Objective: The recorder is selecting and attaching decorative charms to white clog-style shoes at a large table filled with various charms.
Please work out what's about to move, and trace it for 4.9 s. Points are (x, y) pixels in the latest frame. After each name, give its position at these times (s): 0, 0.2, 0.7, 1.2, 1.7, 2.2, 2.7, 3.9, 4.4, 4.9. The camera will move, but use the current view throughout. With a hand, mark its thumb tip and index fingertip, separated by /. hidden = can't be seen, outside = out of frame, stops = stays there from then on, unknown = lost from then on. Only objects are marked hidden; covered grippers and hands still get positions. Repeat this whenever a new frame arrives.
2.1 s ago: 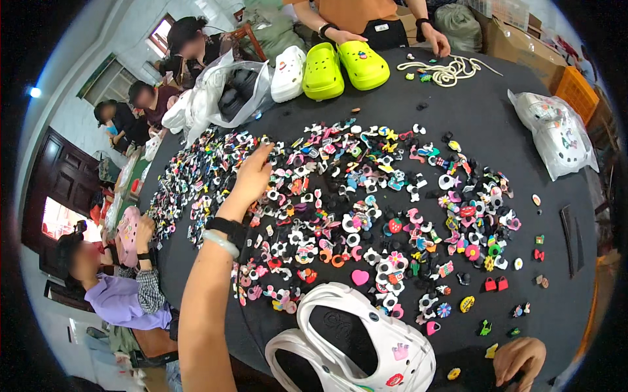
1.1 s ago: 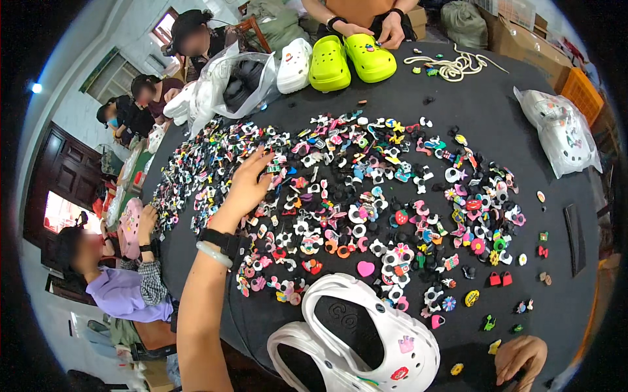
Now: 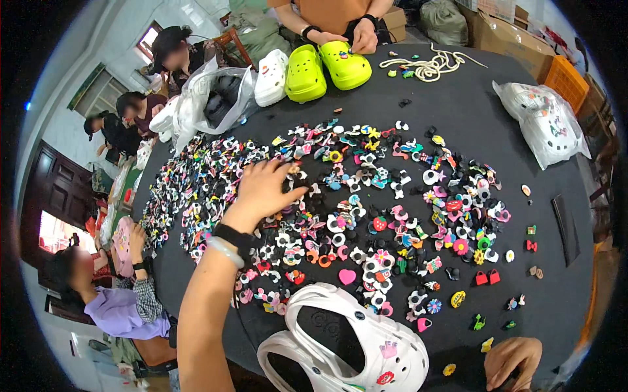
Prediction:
left hand: (300, 191)/(288, 164) (285, 194)/(277, 167) (297, 175)/(309, 151) (304, 171)/(299, 145) (267, 214)/(274, 195) (246, 253)/(246, 232) (255, 233)/(256, 205) (234, 303)/(222, 282) (231, 316)/(223, 301) (210, 267)/(199, 245)
right hand: outside/(496, 386) outside/(494, 390) outside/(495, 391) outside/(494, 390) outside outside/(485, 379) (496, 391)/(483, 378) (509, 379)/(500, 356) (510, 383)/(490, 355) (508, 378)/(497, 352)

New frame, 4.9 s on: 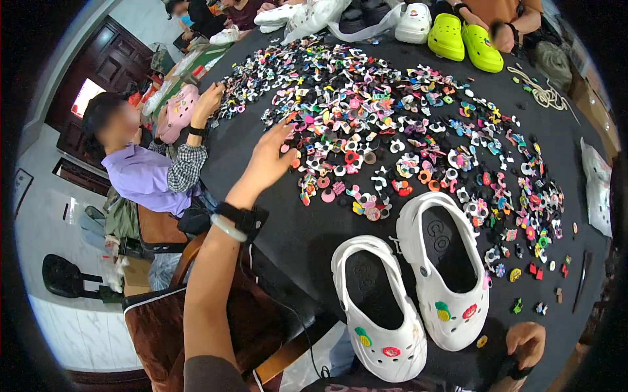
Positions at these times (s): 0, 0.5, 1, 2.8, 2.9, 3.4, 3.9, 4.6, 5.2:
left hand: (291, 151)/(292, 125) (282, 150)/(294, 135) (270, 164)/(277, 142) (290, 157)/(304, 152) (286, 152)/(297, 134) (150, 365)/(70, 286) outside/(122, 386) unknown
right hand: (516, 373)/(519, 342) (560, 317)/(551, 323) (554, 310)/(549, 307) (555, 317)/(549, 317) (554, 320)/(547, 321) (560, 311)/(551, 312) (527, 319)/(523, 303) (525, 301)/(516, 294) (518, 297)/(511, 289)

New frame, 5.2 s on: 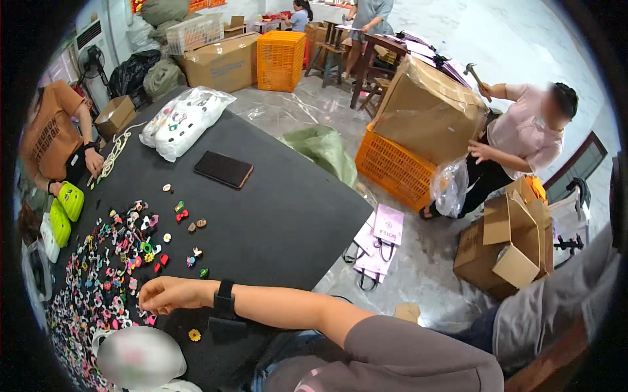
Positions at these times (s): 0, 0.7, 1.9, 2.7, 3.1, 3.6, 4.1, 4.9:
right hand: (145, 307)/(144, 310) (169, 328)/(166, 330) (229, 365)/(236, 375) (231, 353)/(236, 360) (224, 356)/(230, 362) (228, 355)/(233, 362) (229, 355)/(234, 361) (223, 356)/(228, 360)

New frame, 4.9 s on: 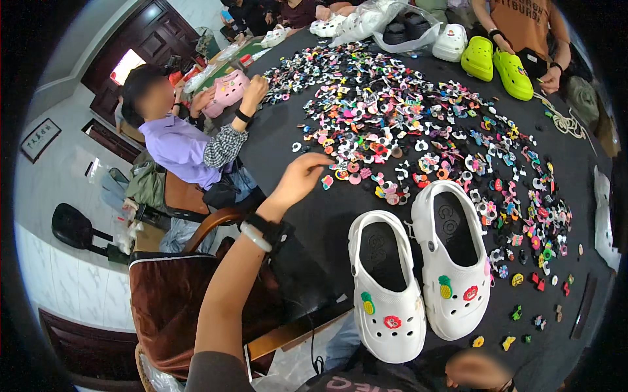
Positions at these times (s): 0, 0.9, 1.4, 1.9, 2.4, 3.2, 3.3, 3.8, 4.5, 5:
left hand: (318, 171)/(327, 164) (317, 164)/(318, 152) (319, 162)/(319, 154) (317, 163)/(318, 159) (281, 155)/(284, 145) (295, 157)/(296, 152) (289, 147)/(293, 138) (303, 141)/(303, 132) (300, 131)/(301, 134) (300, 139)/(300, 142)

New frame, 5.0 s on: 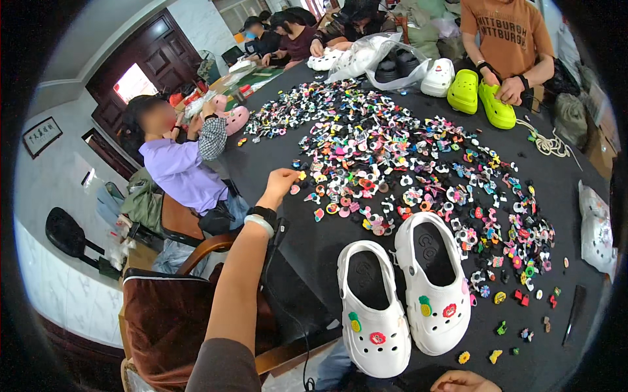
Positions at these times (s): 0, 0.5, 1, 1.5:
small yellow-orange charm: (301, 175) (291, 196) outside (432, 388)
left hand: (299, 173)/(299, 176) (284, 198)/(289, 194) outside (419, 390)/(425, 388)
right hand: (444, 387)/(433, 390) (436, 386)/(420, 389) outside outside/(438, 390)

